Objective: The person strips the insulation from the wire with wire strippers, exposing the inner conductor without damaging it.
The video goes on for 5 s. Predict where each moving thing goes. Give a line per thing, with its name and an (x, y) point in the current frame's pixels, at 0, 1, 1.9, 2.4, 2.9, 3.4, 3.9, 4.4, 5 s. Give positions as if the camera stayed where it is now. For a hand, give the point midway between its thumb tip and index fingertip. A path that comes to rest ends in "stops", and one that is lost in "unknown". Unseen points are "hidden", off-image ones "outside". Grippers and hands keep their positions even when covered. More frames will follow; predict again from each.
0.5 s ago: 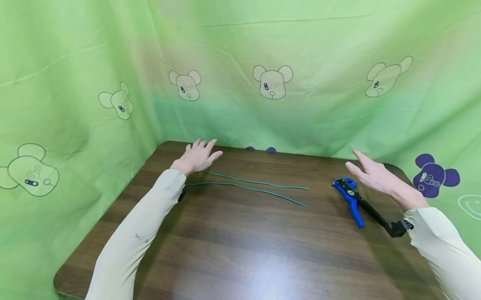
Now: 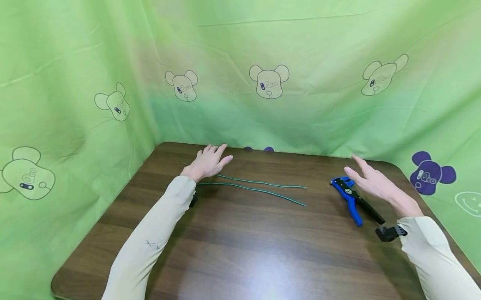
right hand: (362, 161) (367, 178) (367, 185) (368, 192) (367, 197) (365, 202) (365, 204) (371, 203) (373, 196)

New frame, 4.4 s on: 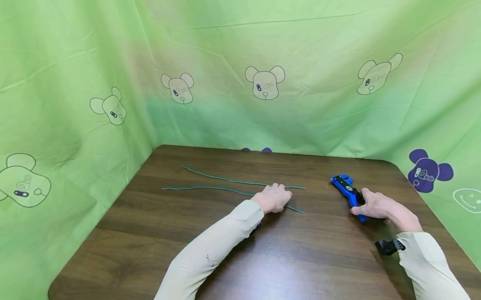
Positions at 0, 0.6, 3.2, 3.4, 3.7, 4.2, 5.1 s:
green insulated wire: (234, 191) (234, 195) (233, 201) (233, 202) (231, 203) (228, 200) (225, 199)
blue and black wire stripper: (352, 193) (356, 191) (367, 188) (366, 183) (363, 179) (360, 175) (357, 171)
left hand: (297, 203) (297, 202) (305, 196) (305, 196) (304, 195) (302, 192) (297, 187)
right hand: (370, 202) (372, 195) (381, 196) (379, 190) (374, 182) (369, 175) (368, 176)

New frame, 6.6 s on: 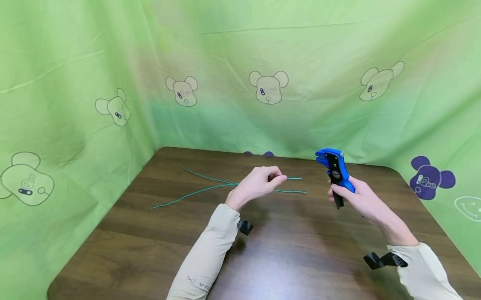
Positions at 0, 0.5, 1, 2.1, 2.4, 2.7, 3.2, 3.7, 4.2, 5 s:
green insulated wire: (226, 185) (225, 181) (223, 179) (221, 176) stops
blue and black wire stripper: (338, 176) (326, 174) (325, 166) (321, 169) (319, 170) (316, 172) (316, 172) (314, 174) stops
left hand: (296, 182) (294, 179) (292, 176) (289, 172) (288, 171) (289, 171) (288, 169) (286, 167) stops
right hand: (345, 184) (331, 182) (327, 176) (322, 180) (320, 183) (319, 185) (319, 186) (317, 188) stops

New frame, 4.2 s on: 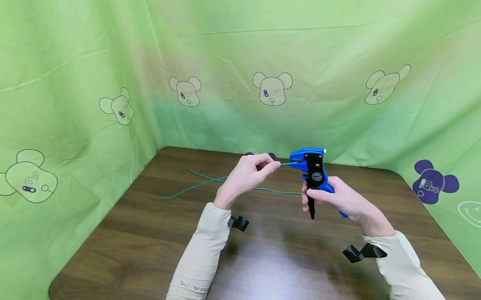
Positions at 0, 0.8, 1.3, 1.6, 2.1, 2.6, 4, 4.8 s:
right hand: (320, 192) (319, 194) (319, 195) (318, 195) (318, 196) (319, 196) (318, 198) (313, 199)

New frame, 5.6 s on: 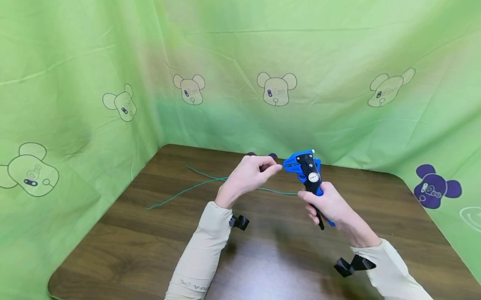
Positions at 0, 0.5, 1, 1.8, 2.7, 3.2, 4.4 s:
blue and black wire stripper: (314, 179) (316, 179) (317, 179) (319, 180) (320, 180) (321, 180) (336, 177)
right hand: (314, 198) (315, 196) (317, 197) (319, 196) (322, 199) (325, 200) (335, 193)

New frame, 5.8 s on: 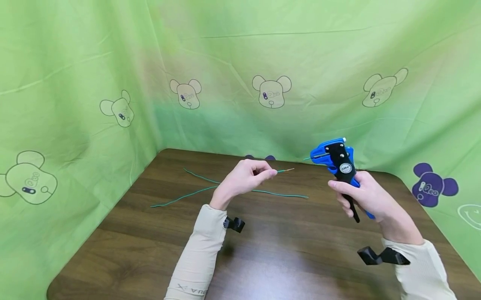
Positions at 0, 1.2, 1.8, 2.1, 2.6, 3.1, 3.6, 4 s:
green insulated wire: (216, 187) (225, 200) (230, 207) stops
blue and black wire stripper: (346, 171) (341, 172) (340, 178) (338, 180) (337, 182) stops
left hand: (285, 178) (295, 194) (301, 202) (302, 206) (303, 210) (306, 216) stops

